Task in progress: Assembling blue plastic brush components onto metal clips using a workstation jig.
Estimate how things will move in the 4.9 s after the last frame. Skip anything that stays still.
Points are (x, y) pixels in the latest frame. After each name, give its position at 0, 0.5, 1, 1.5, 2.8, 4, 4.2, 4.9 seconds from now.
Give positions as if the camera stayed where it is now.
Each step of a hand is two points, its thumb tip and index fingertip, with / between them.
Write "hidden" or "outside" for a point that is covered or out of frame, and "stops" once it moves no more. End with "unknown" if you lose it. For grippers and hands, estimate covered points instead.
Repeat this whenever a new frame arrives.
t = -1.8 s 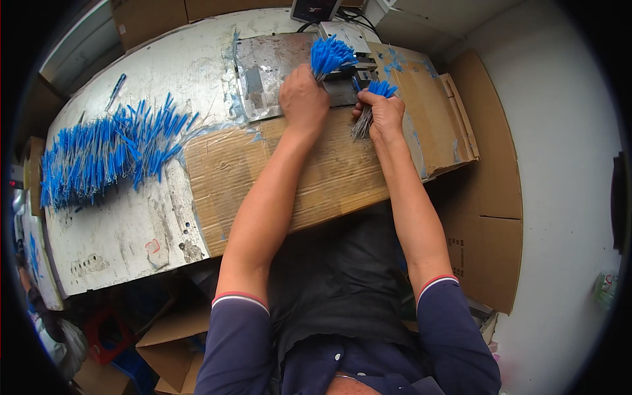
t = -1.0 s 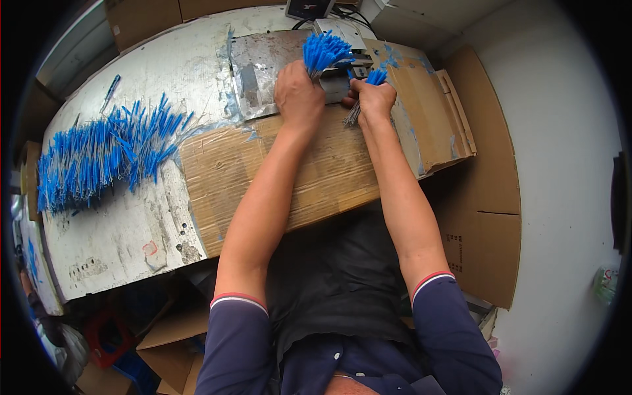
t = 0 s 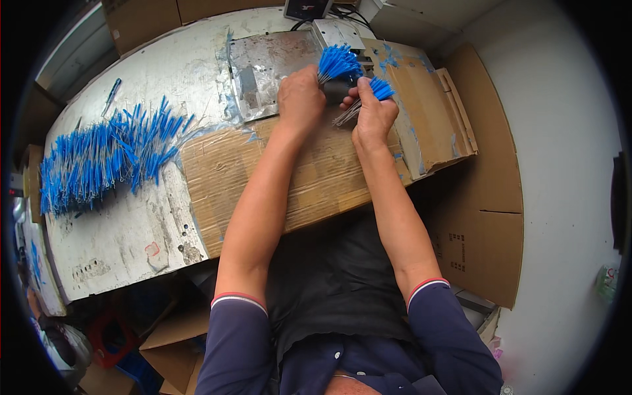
large bundle of blue-tipped wire brushes: (335, 66) (314, 53) (303, 50) (304, 50) (337, 69) (332, 66) (335, 69) (318, 55)
small bundle of blue-tipped wire brushes: (370, 98) (372, 95) (370, 88) (371, 87) (374, 93) (375, 90) (377, 94) (373, 84)
left hand: (313, 85)/(315, 80) (312, 74)/(305, 69) (302, 69)/(303, 64) (304, 68)/(302, 63) (313, 81)/(314, 74) (314, 80)/(313, 76) (311, 83)/(313, 78) (306, 76)/(303, 71)

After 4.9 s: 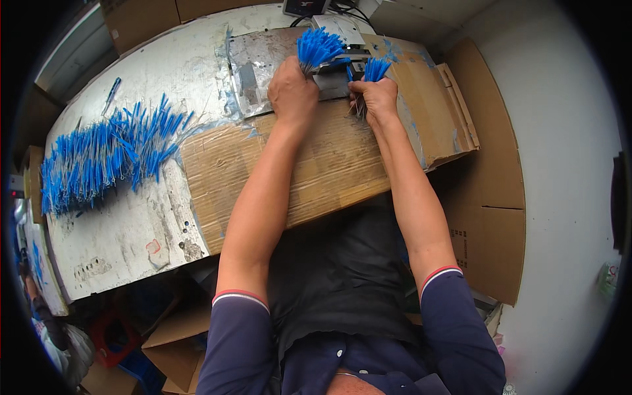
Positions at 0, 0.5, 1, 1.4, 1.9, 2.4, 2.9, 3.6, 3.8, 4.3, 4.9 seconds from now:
large bundle of blue-tipped wire brushes: (316, 51) (316, 51) (328, 60) (327, 68) (304, 55) (319, 64) (326, 69) (306, 54) (305, 55) (319, 63) (329, 70)
small bundle of blue-tipped wire brushes: (371, 79) (370, 77) (369, 83) (369, 85) (357, 79) (365, 79) (370, 83) (359, 78) (359, 75) (368, 81) (374, 87)
right hand: (349, 83)/(358, 83) (350, 77)/(357, 76) (356, 89)/(358, 84) (354, 93)/(355, 89) (345, 84)/(346, 86) (353, 82)/(352, 82) (352, 86)/(356, 86) (349, 82)/(351, 83) (348, 80)/(350, 84) (358, 82)/(356, 82) (362, 86)/(363, 87)

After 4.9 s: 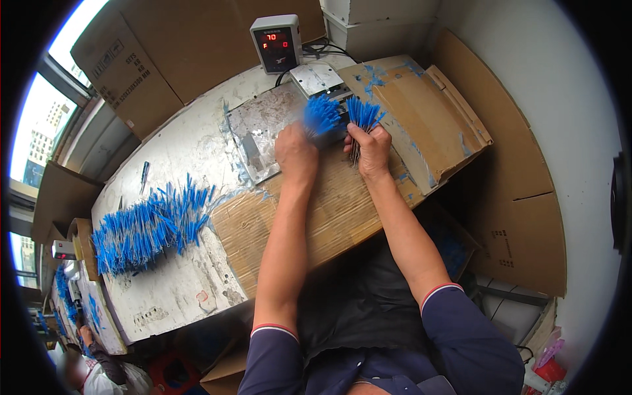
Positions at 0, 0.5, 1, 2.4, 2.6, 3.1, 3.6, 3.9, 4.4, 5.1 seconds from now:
large bundle of blue-tipped wire brushes: (319, 118) (292, 109) (291, 110) (311, 114) (285, 109) (292, 110) (314, 114) (320, 115) (293, 109) (305, 111)
left hand: (301, 136)/(303, 129) (296, 121)/(289, 118) (297, 121)/(290, 120) (298, 131)/(297, 128) (290, 121)/(282, 121) (291, 125)/(288, 123) (302, 130)/(301, 129) (302, 132)/(303, 129) (295, 121)/(290, 120) (302, 124)/(297, 122)

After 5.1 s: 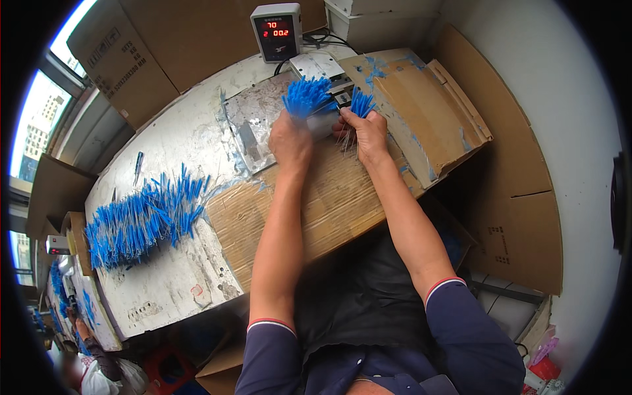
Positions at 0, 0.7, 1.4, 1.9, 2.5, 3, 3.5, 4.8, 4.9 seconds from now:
large bundle of blue-tipped wire brushes: (304, 100) (316, 104) (291, 99) (309, 101) (300, 100) (294, 98) (312, 101) (292, 96) (296, 97)
small bundle of blue-tipped wire brushes: (358, 112) (362, 116) (356, 112) (360, 116) (358, 117) (354, 105) (359, 112) (351, 100) (351, 101)

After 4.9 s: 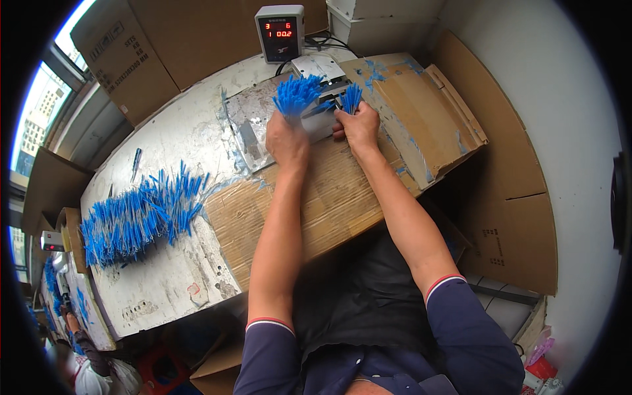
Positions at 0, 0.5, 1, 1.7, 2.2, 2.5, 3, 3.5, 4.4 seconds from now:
large bundle of blue-tipped wire brushes: (296, 98) (310, 102) (317, 104) (276, 97) (287, 97) (288, 97) (295, 96) (312, 100) (296, 98)
small bundle of blue-tipped wire brushes: (351, 104) (354, 111) (348, 111) (347, 114) (360, 113) (359, 113) (359, 111) (359, 112) (352, 103)
left hand: (294, 111)/(290, 112) (303, 114)/(298, 117) (303, 119)/(298, 116) (287, 109)/(287, 109) (293, 109)/(294, 111) (294, 109)/(294, 111) (298, 109)/(291, 102) (305, 113)/(304, 113) (292, 111)/(289, 112)
right hand: (336, 111)/(342, 113) (341, 115)/(343, 115) (337, 124)/(340, 119) (335, 126)/(338, 125) (345, 120)/(350, 118) (346, 120)/(350, 121) (345, 118)/(350, 120) (349, 119)/(351, 120) (338, 112)/(345, 113)

